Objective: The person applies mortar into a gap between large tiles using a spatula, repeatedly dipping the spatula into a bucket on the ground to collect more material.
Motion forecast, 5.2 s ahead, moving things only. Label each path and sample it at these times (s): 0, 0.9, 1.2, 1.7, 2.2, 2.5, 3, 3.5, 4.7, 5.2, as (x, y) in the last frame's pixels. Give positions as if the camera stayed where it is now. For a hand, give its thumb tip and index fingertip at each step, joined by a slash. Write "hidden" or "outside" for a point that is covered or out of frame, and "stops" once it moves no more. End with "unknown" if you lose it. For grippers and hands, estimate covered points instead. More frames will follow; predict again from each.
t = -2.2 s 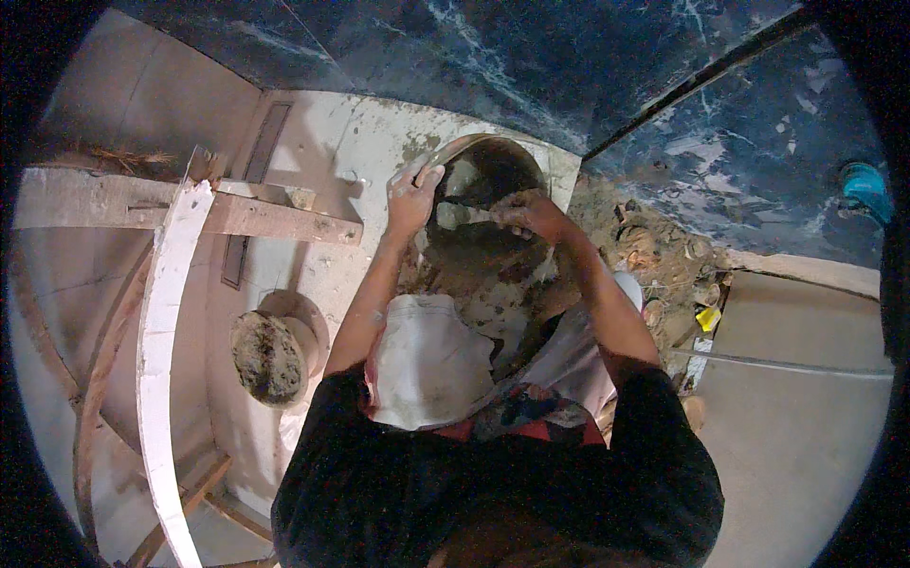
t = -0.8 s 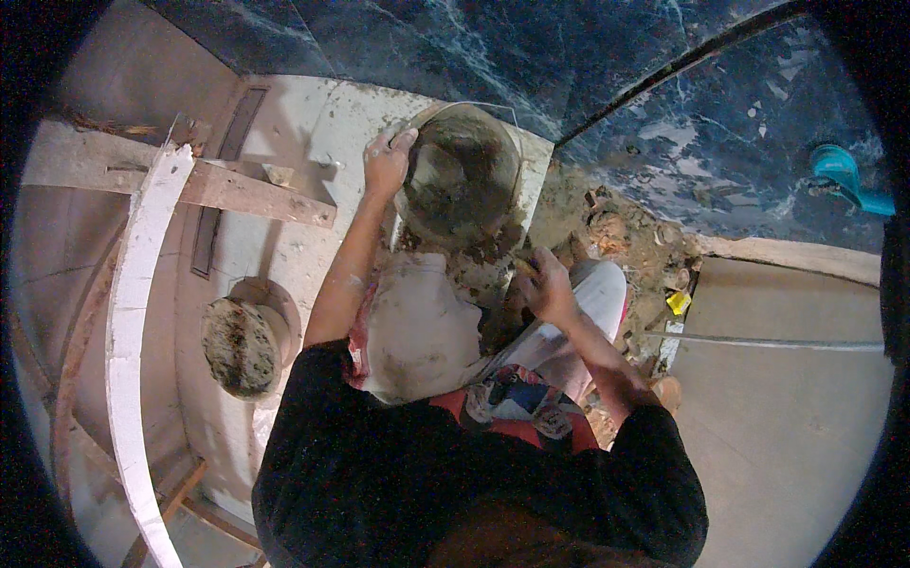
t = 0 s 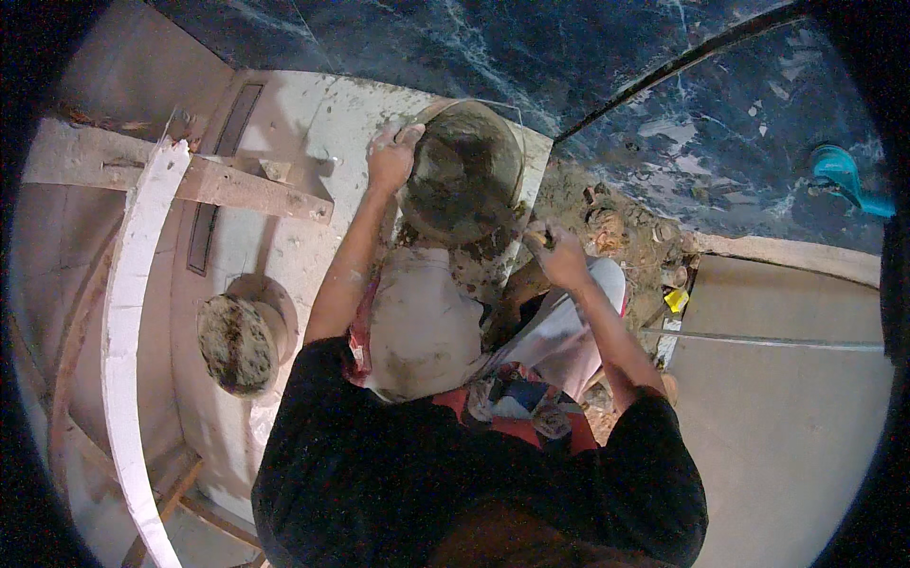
metal spatula with wooden handle: (529, 234) (489, 239) (495, 236) (664, 181) (818, 111) (819, 73) (822, 73) hidden (823, 86) hidden
mortar bucket with wire handle: (459, 172) (467, 173) (475, 165) (446, 161) (401, 149) stops
left hand: (419, 128)/(404, 122) (436, 123)/(424, 116) (427, 123)/(413, 111) (386, 122)/(380, 119) (411, 64)/(380, 51) outside unknown
right hand: (530, 236)/(533, 225) (504, 247)/(501, 236) (516, 247)/(511, 235) (669, 217)/(678, 194) (830, 153)/(827, 145) (841, 112)/(829, 105) unknown

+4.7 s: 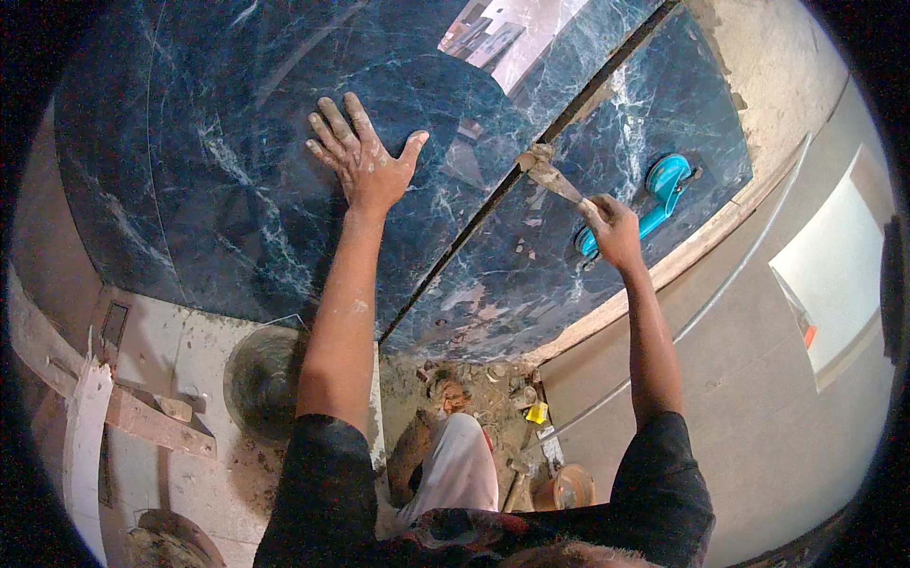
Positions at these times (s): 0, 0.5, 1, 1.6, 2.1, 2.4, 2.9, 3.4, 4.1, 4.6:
metal spatula with wooden handle: (566, 189) (567, 174) (563, 162) (555, 179) (549, 169) (556, 161) (547, 174) (556, 164) (549, 176) (569, 161)
right hand: (583, 207)/(589, 204) (585, 194)/(587, 179) (581, 170)/(588, 173) (557, 191)/(568, 185) (556, 188)/(563, 182) (564, 177)/(572, 174) (550, 188)/(559, 187) (565, 176)/(570, 171) (556, 193)/(564, 189) (575, 169)/(583, 171)

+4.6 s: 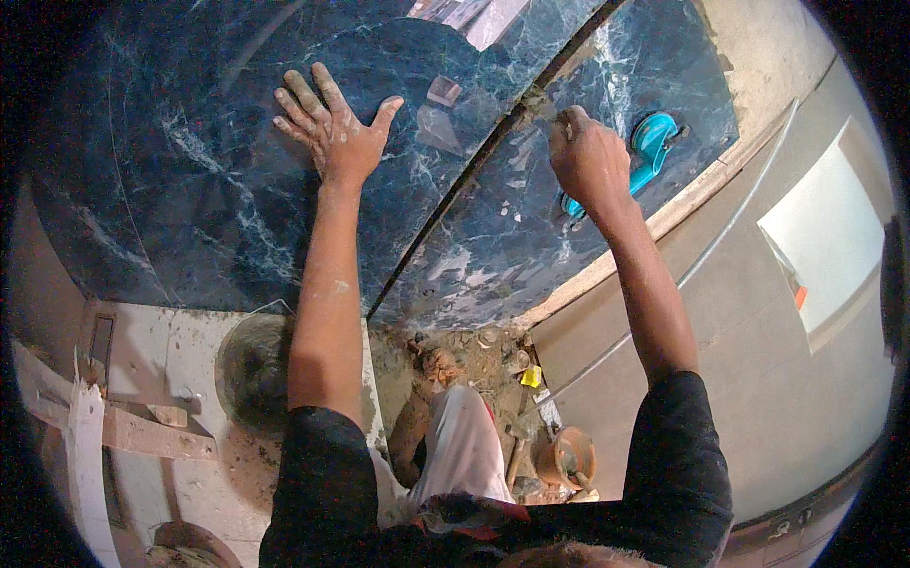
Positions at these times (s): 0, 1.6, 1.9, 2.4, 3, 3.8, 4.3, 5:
metal spatula with wooden handle: (555, 119) (579, 109) (553, 120) (536, 184) (496, 187) (537, 117) (608, 57) (467, 180)
right hand: (561, 127)/(570, 129) (592, 134)/(598, 120) (566, 155)/(571, 133) (537, 199)/(541, 181) (500, 212)/(500, 207) (536, 138)/(534, 137) (605, 78)/(598, 75) (466, 202)/(468, 197)

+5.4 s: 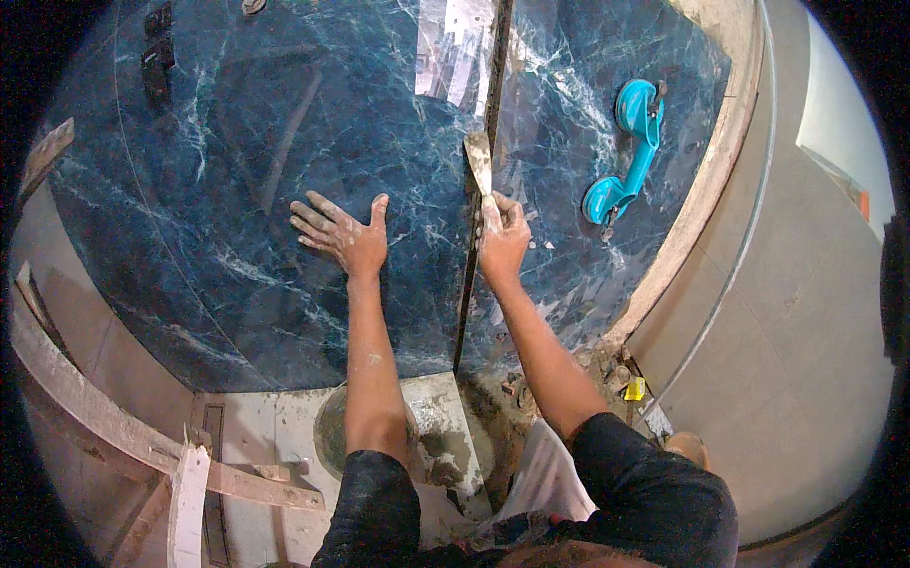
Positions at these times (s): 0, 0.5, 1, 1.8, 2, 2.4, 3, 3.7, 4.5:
metal spatula with wooden handle: (483, 177) (512, 192) (493, 210) (488, 187) (492, 177) (461, 323) (395, 433) (415, 427) hidden
mortar bucket with wire handle: (334, 432) (334, 432) (334, 432) (334, 432) (334, 432) (334, 432) (366, 434) (388, 432) (408, 438)
right hand: (488, 199)/(489, 197) (514, 220)/(520, 211) (493, 238)/(504, 227) (483, 213)/(496, 204) (487, 212)/(498, 202) (471, 341)/(473, 331) (418, 435)/(412, 426) (427, 433)/(423, 430) (418, 449)/(414, 440)

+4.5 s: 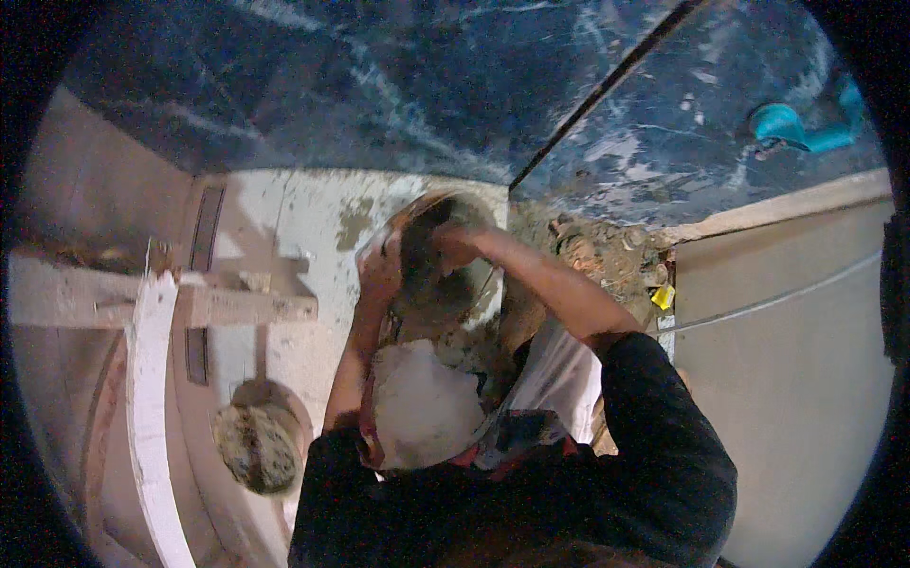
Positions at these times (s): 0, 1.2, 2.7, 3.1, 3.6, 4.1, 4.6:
metal spatula with wooden handle: hidden (701, 87) (708, 53) (710, 57) (708, 46) (716, 43) (735, 67)
mortar bucket with wire handle: (444, 258) (411, 231) (373, 232) stops
left hand: (393, 245)/(389, 232) (350, 208)/(346, 204) (441, 35)/(407, 14) outside outside stops
right hand: (444, 265)/(442, 252) (725, 129)/(711, 123) (737, 72)/(730, 72) (727, 74)/(731, 74) (721, 71)/(736, 71) (735, 72)/(749, 73) (759, 107)/(754, 106)

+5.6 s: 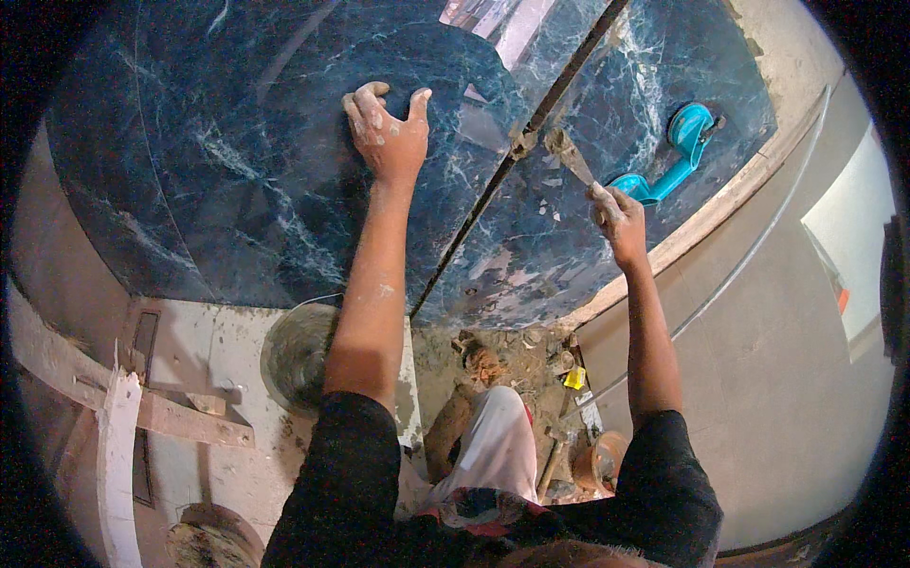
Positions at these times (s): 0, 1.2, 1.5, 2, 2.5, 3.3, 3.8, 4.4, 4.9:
metal spatula with wooden handle: (580, 169) (578, 156) (578, 159) (558, 149) (575, 156) (570, 145) (563, 170) (548, 160) (547, 152)
right hand: (596, 188)/(589, 198) (604, 188)/(600, 164) (598, 178)/(595, 182) (577, 160)/(570, 174) (600, 167)/(597, 179) (593, 178)/(586, 151) (577, 194)/(572, 171) (570, 194)/(560, 165) (568, 183)/(561, 156)

